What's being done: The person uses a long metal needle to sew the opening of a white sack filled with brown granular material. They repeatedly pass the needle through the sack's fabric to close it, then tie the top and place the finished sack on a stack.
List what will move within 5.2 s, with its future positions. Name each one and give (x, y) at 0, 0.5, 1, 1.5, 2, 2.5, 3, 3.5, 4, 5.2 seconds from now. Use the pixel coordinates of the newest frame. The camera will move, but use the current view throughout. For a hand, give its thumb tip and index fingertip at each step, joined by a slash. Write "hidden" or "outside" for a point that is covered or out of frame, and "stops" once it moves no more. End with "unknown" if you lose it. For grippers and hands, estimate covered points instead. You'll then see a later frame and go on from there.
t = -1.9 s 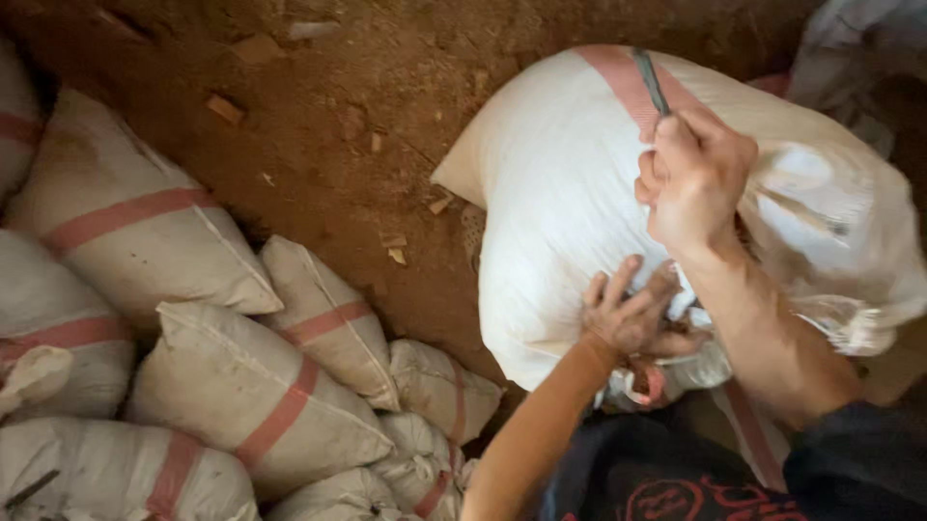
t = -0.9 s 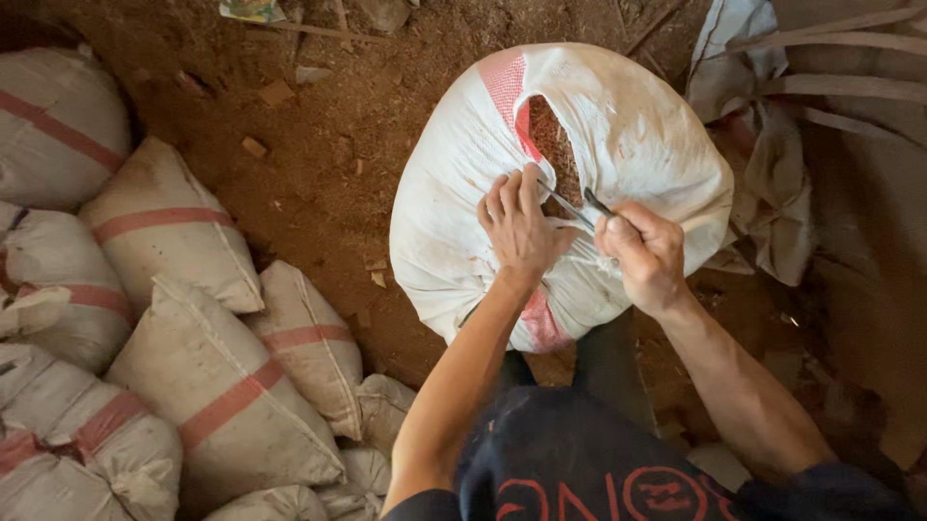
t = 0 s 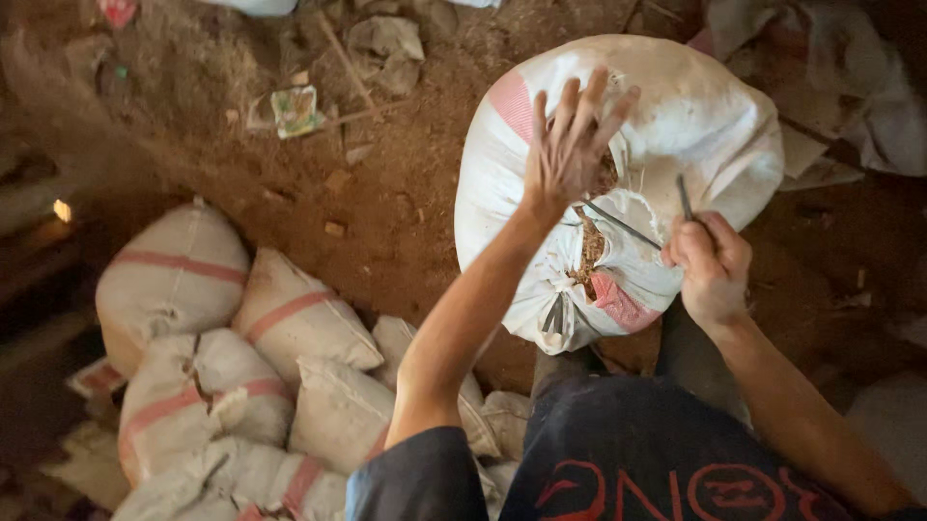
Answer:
white woven sack with a pink stripe: (608, 188) (616, 171) (616, 176) (600, 177) (601, 178) (617, 173) (619, 185) (622, 192) (616, 193) (624, 185)
long thin gray needle-like tie: (669, 246) (750, 138) (714, 137) (691, 168) (663, 155) (615, 107) (615, 146) (595, 216) (587, 223) (680, 212)
left hand: (591, 147)/(623, 95) (606, 108)/(545, 61) (600, 117)/(579, 120) (632, 183)/(635, 166) (614, 168)/(608, 177) (660, 200)/(634, 159) (690, 225)/(676, 205) (684, 231)/(677, 228) (687, 237)/(675, 233) (652, 198)/(652, 195)
right hand: (680, 229)/(678, 238) (739, 123)/(744, 136) (716, 66)/(734, 98) (778, 94)/(730, 130) (734, 145)/(714, 147) (678, 185)/(676, 182) (701, 216)/(699, 199) (685, 196)/(686, 188) (684, 203)/(686, 191) (676, 213)/(685, 193)

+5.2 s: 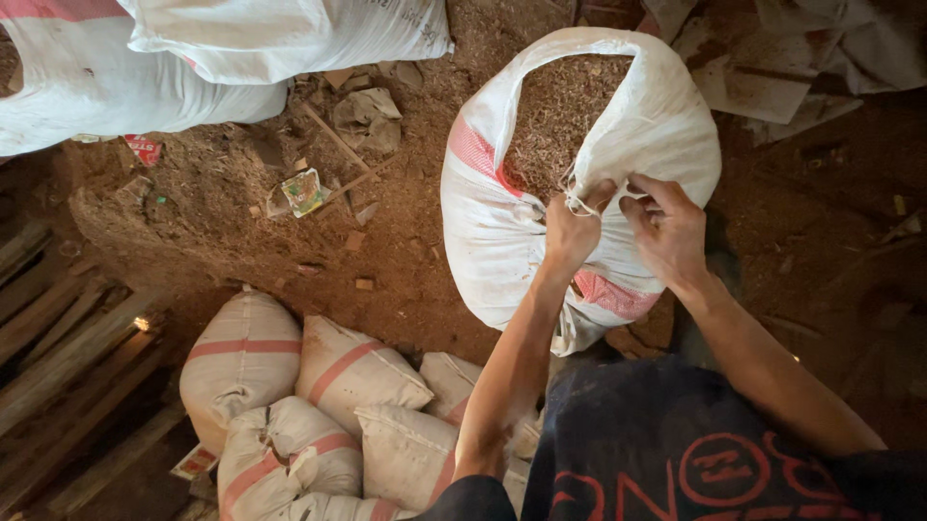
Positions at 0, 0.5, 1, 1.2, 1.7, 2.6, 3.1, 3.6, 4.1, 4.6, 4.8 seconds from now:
white woven sack with a pink stripe: (577, 185) (574, 183) (568, 186) (572, 189) (572, 184) (573, 182) (538, 184) (486, 174) (508, 175) (535, 185) (532, 189)
long thin gray needle-like tie: (634, 197) (631, 195) (624, 200) (625, 199) (621, 194) (660, 185) (566, 144) (524, 127) (486, 112) (510, 114) (516, 127)
left hand: (608, 190)/(609, 187) (604, 190)/(608, 187) (611, 179)/(616, 184) (606, 189)/(610, 187) (596, 187)/(605, 183) (566, 152)/(548, 147) (597, 200)/(507, 190) (573, 174)/(542, 170) (565, 176)/(540, 170) (558, 178)/(535, 170) (556, 174)/(526, 170)
right hand: (628, 200)/(629, 180) (629, 204)/(631, 181) (634, 203)/(635, 186) (629, 199)/(632, 181) (623, 205)/(624, 192) (675, 194)/(678, 187) (587, 150)/(597, 155) (404, 97)/(414, 106) (476, 91)/(490, 96) (515, 146)/(512, 153) (519, 143)/(537, 145)

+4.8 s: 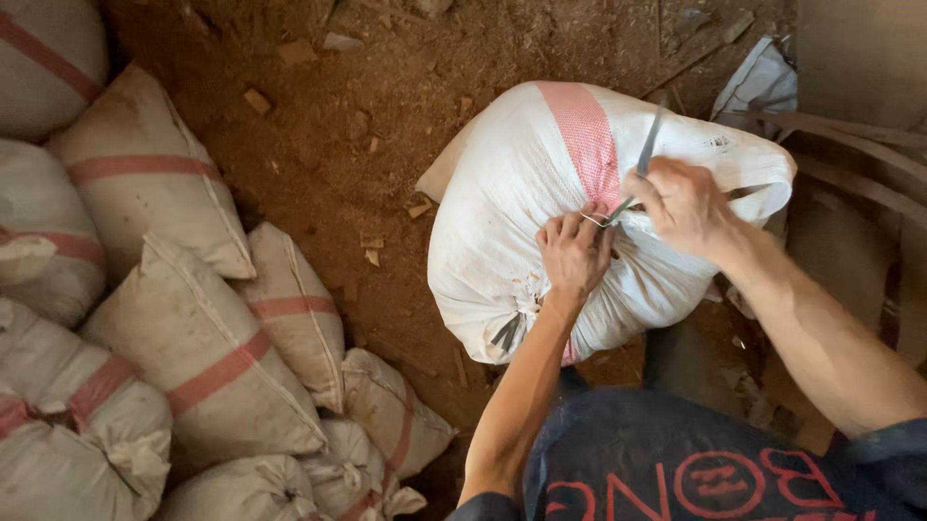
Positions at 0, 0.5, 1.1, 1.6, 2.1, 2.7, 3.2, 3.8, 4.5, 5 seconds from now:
white woven sack with a pink stripe: (591, 220) (576, 210) (594, 192) (599, 218) (619, 230) (606, 211) (591, 212) (578, 206) (588, 210) (577, 226)
long thin gray needle-like tie: (642, 166) (665, 181) (683, 130) (627, 142) (662, 126) (640, 121) (634, 140) (686, 245) (553, 202) (567, 184)
left hand: (616, 225)/(599, 200) (631, 227)/(622, 202) (660, 170)/(641, 141) (679, 229)/(681, 190) (673, 257)/(660, 220) (764, 172)/(756, 147) (583, 214)/(599, 246) (663, 95)/(665, 116) (630, 282)/(629, 260) (675, 229)/(691, 233)
right hand: (633, 182)/(639, 196) (665, 176)/(676, 183) (701, 90)/(697, 104) (624, 146)/(627, 174) (666, 90)/(653, 127) (632, 67)/(644, 107) (617, 63)/(626, 92) (706, 252)/(689, 272) (548, 204)/(559, 223) (558, 188)/(565, 204)

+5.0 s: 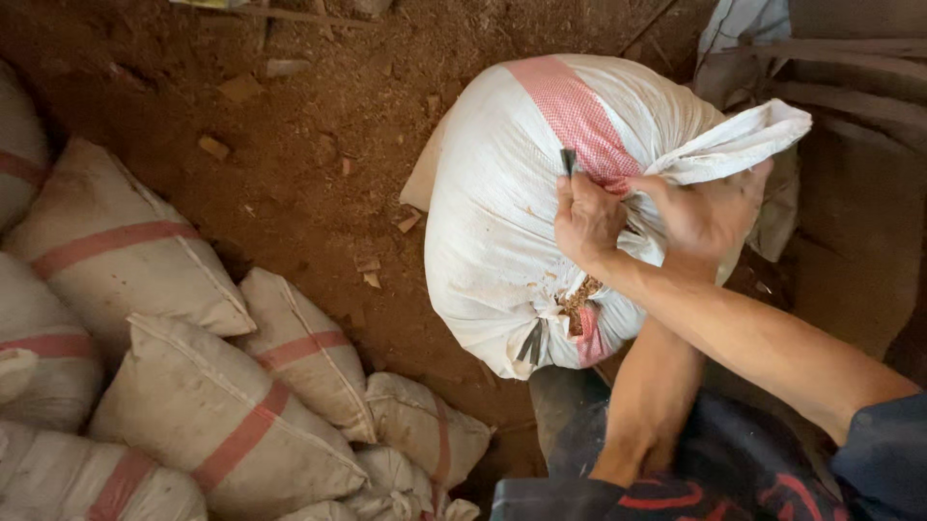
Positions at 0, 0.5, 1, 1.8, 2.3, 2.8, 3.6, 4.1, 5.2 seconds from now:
white woven sack with a pink stripe: (591, 214) (585, 211) (607, 187) (623, 212) (628, 207) (620, 207) stops
long thin gray needle-like tie: (571, 171) (617, 78) (708, 187) (676, 189) (671, 181) (668, 179) (664, 184) (686, 171) (698, 180)
left hand: (702, 194)/(722, 196) (661, 200)/(677, 198) (656, 166)/(618, 176) (630, 178)/(665, 158) (634, 180)/(667, 158) (651, 178)/(665, 159) (633, 175)/(664, 153) stops
right hand: (562, 178)/(572, 194) (608, 82)/(602, 121) (758, 146)/(752, 183) (664, 191)/(680, 195) (643, 186)/(657, 185) (646, 184)/(662, 184) (647, 179)/(658, 183) (680, 211)/(698, 166) (664, 197)/(670, 178)

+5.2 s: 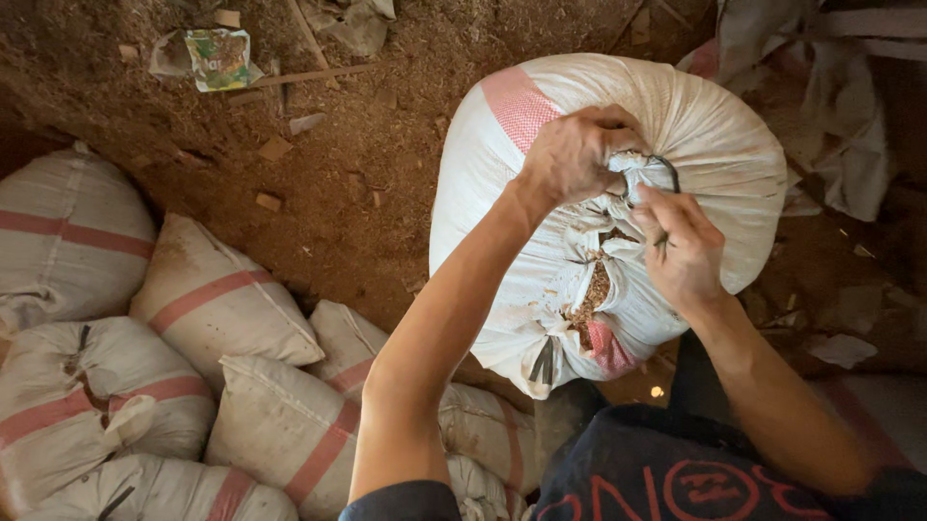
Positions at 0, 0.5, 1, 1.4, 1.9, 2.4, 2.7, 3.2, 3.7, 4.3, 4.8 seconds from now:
long thin gray needle-like tie: (672, 181) (669, 187) (690, 192) (653, 184) (649, 184) (642, 182) (645, 178) (648, 184) (639, 182) (621, 171) (628, 180)
left hand: (614, 186)/(647, 152) (613, 186)/(652, 154) (615, 185)/(646, 151) (609, 161)/(639, 139) (610, 197)/(611, 186) (623, 207)/(614, 190) (625, 201)/(620, 188) (622, 200)/(622, 189) (604, 223)/(616, 207) (603, 184)/(598, 175) (609, 201)/(603, 181)
right hand: (639, 203)/(640, 183) (658, 241)/(664, 210) (662, 223)/(676, 180) (639, 228)/(634, 174) (639, 211)/(644, 201) (633, 198)/(640, 200) (640, 195)/(645, 193) (638, 191)/(645, 187) (625, 205)/(620, 191) (605, 196)/(600, 188) (617, 212)/(609, 193)

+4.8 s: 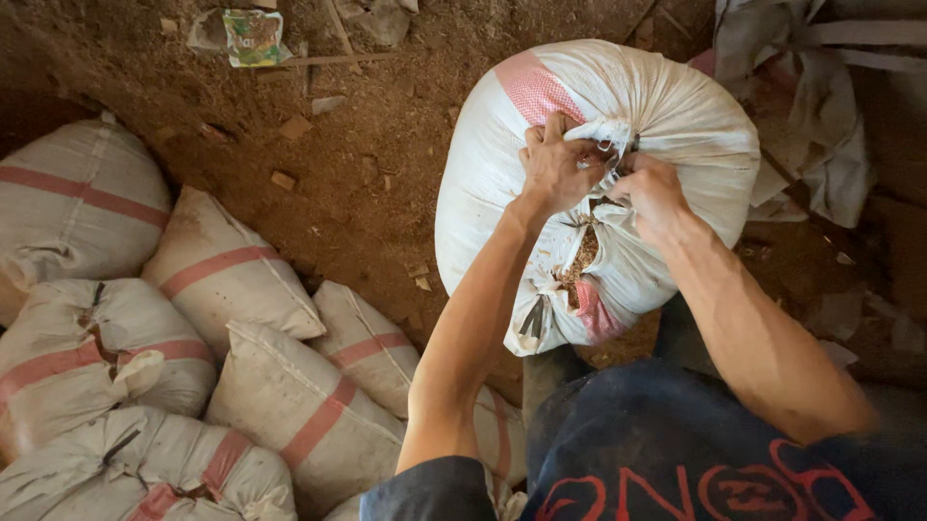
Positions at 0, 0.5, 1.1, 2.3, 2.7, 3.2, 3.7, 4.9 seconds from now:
white woven sack with a pink stripe: (594, 191) (595, 192) (604, 185) (578, 172) (548, 160) (554, 182) (559, 185) (575, 200)
long thin gray needle-like tie: (620, 156) (626, 168) (627, 163) (649, 137) (656, 131) (628, 162) (654, 118) (655, 127)
left hand: (602, 174)/(598, 157) (612, 166)/(606, 155) (613, 153)/(599, 155) (636, 164)/(605, 148) (642, 152)/(602, 138) (614, 156)/(596, 139) (637, 158)/(597, 152) (623, 153)/(597, 143)
right hand: (609, 185)/(602, 168) (614, 185)/(611, 167) (625, 170)/(634, 157) (689, 113)/(678, 106) (653, 110)/(663, 121) (604, 160)/(613, 168) (631, 84)/(647, 101) (683, 99)/(686, 112)

